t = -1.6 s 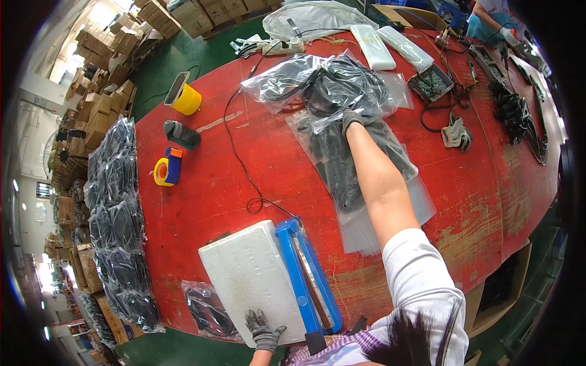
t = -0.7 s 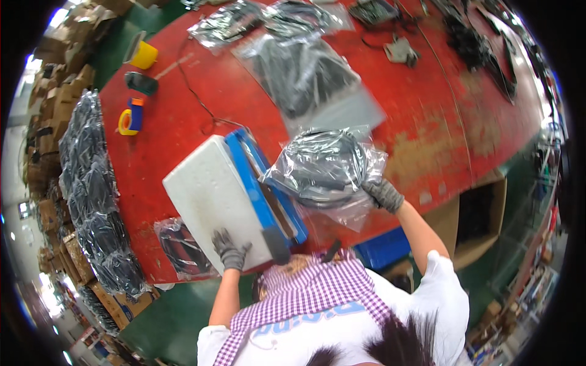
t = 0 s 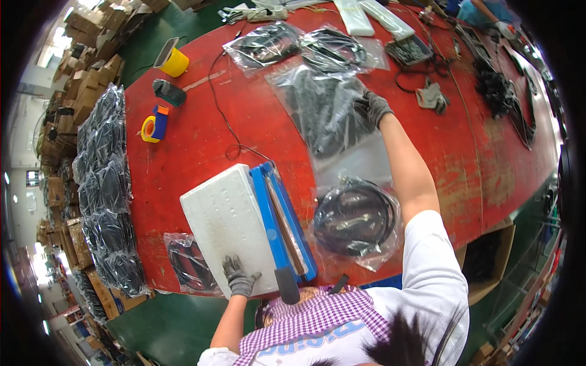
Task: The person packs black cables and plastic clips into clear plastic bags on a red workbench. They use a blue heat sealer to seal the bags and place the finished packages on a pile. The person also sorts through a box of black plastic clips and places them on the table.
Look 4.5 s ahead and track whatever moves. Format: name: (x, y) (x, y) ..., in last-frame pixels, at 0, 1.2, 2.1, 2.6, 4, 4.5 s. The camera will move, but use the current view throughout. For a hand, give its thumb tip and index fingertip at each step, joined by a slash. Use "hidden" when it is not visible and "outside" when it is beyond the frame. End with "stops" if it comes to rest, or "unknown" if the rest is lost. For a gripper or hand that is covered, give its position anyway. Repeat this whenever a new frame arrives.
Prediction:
clear bag with coiled black cable: (264, 46) (264, 46) (276, 42) (275, 47) (262, 289) (247, 242)
clear bag with coiled black cable: (334, 50) (339, 213) (328, 220) stops
left hand: (260, 276)/(232, 257) (264, 273)/(236, 253) (270, 275)/(242, 254) (273, 274)/(245, 254) (239, 272)/(247, 268) (229, 244)/(235, 237)
right hand: (368, 84)/(359, 94) (384, 230)/(392, 226) (265, 67)/(269, 64) (270, 66)/(272, 69) (317, 239)/(321, 233) (313, 246)/(317, 242)

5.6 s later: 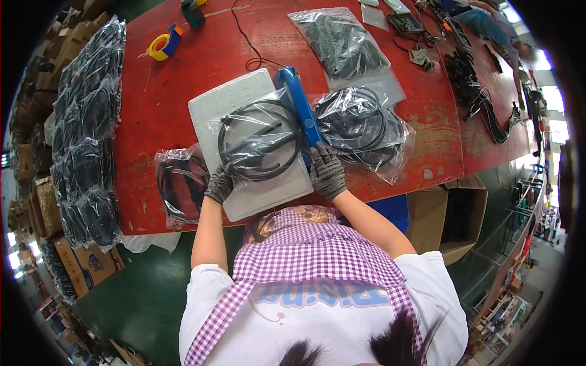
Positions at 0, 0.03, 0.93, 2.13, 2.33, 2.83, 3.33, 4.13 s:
clear bag with coiled black cable: (259, 140) (260, 140) (260, 141) (193, 185) (184, 188) (180, 191) stops
clear bag with coiled black cable: (350, 119) (350, 119) (350, 119) (372, 113) (357, 91) (241, 151) (282, 165) (265, 146)
left hand: (230, 162)/(239, 157) (230, 162)/(239, 157) (274, 162)/(279, 160) (167, 192)/(161, 191) (181, 172)/(173, 169) (206, 178)/(232, 161) (243, 156)/(245, 148) (235, 141)/(234, 138)
right hand: (315, 165)/(315, 149) (315, 165)/(315, 149) (314, 165)/(314, 150) (401, 102)/(401, 108) (387, 71)/(384, 79) (337, 157)/(334, 156) (339, 179)/(340, 188) (318, 169)/(318, 153)

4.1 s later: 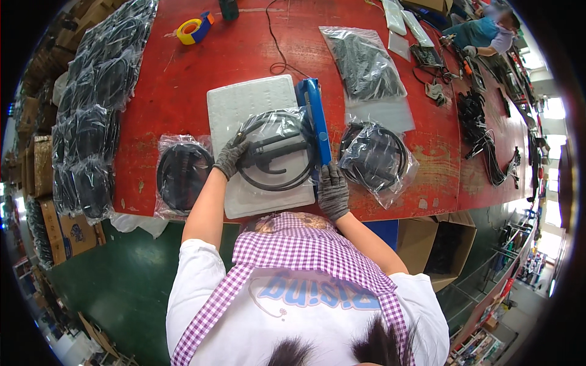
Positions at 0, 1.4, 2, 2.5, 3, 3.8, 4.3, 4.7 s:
clear bag with coiled black cable: (275, 150) (272, 151) (249, 172) (185, 176) stops
clear bag with coiled black cable: (374, 157) (374, 157) (382, 153) (400, 130) (341, 134) (283, 145) (274, 147) (275, 150)
left hand: (247, 139)/(247, 136) (243, 145)/(246, 140) (224, 183)/(221, 169) (178, 197)/(166, 201) (244, 170)/(274, 166) (251, 146)/(251, 139) (246, 152)/(246, 146) (245, 183)/(249, 172)
right hand: (323, 182)/(326, 166) (321, 184)/(326, 167) (390, 191)/(390, 195) (432, 143)/(432, 134) (460, 159)/(442, 143) (343, 172)/(344, 167) (320, 181)/(325, 163) (321, 180)/(325, 165)

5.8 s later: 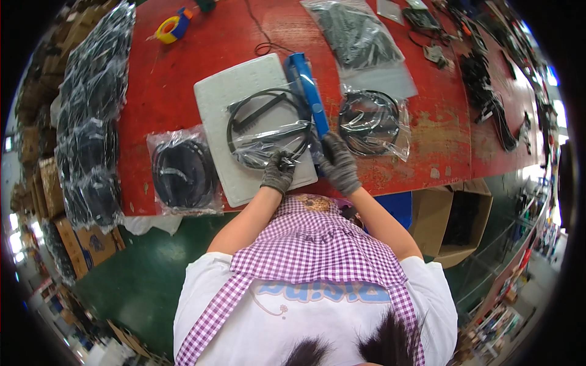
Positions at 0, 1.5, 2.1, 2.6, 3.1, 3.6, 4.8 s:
clear bag with coiled black cable: (268, 129) (175, 174) stops
clear bag with coiled black cable: (370, 123) (369, 120) (281, 149) (269, 127) (268, 127) (268, 129) (275, 138)
blue heat sealer: (309, 102) (281, 77) (281, 77) (306, 101) (309, 101) (309, 105) (326, 105)
left hand: (277, 153)/(278, 152) (250, 155)/(286, 155) (249, 138)/(253, 134) (240, 117)/(241, 114) (245, 150)/(243, 159) (240, 149)/(239, 156) (260, 155)/(264, 153)
right hand: (323, 154)/(327, 139) (464, 130)/(466, 112) (341, 173)/(340, 178) (319, 146)/(326, 124) (322, 157)/(322, 140) (321, 155)/(320, 139) (302, 157)/(295, 156)

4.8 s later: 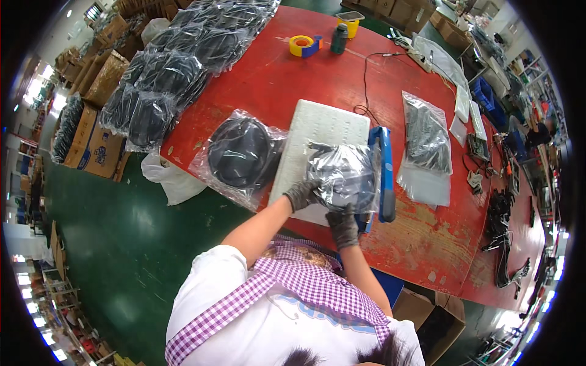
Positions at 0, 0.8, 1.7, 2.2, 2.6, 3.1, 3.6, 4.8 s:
clear bag with coiled black cable: (343, 177) (245, 150) (239, 118) (240, 65) (247, 74) (264, 56) (286, 21) (299, 5)
yellow tape roll in blue dispenser: (304, 45) (304, 45) (304, 45) (304, 45) (309, 50) (344, 71) stops
left hand: (321, 184)/(323, 184) (243, 183)/(248, 190) (233, 147)/(243, 145) (237, 86)/(247, 84) (238, 101)/(242, 100) (260, 76)/(267, 75) (290, 31)/(292, 31) (263, 89)/(265, 86)
right hand: (348, 205)/(341, 202) (273, 164)/(288, 167) (263, 137)/(262, 139) (287, 67)/(305, 64) (301, 61)/(309, 55) (318, 80)/(332, 70) (256, 109)/(266, 98) (255, 108)/(265, 97)

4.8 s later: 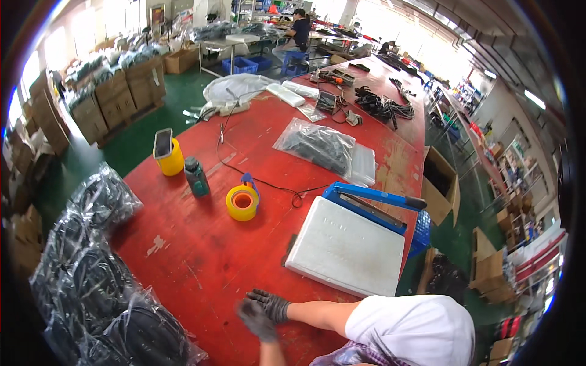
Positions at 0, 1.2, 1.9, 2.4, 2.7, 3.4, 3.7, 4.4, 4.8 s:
small metal cutting pliers: hidden hidden hidden hidden hidden hidden hidden (342, 92) (408, 138)
left hand: (251, 306)/(242, 302) (411, 311)/(406, 299) (400, 248)/(391, 241) (398, 246)/(390, 241) (398, 220)/(391, 214) (391, 199)/(374, 195) (395, 199)/(377, 196) (386, 195)/(371, 190) (411, 147)/(411, 146)
right hand: (258, 319)/(246, 305) (444, 300)/(441, 299) (454, 260)/(453, 262) (422, 194)/(421, 195) (401, 176)/(397, 175) (335, 112)/(333, 112) (308, 111)/(305, 106) (344, 90)/(342, 88) (414, 139)/(413, 137)

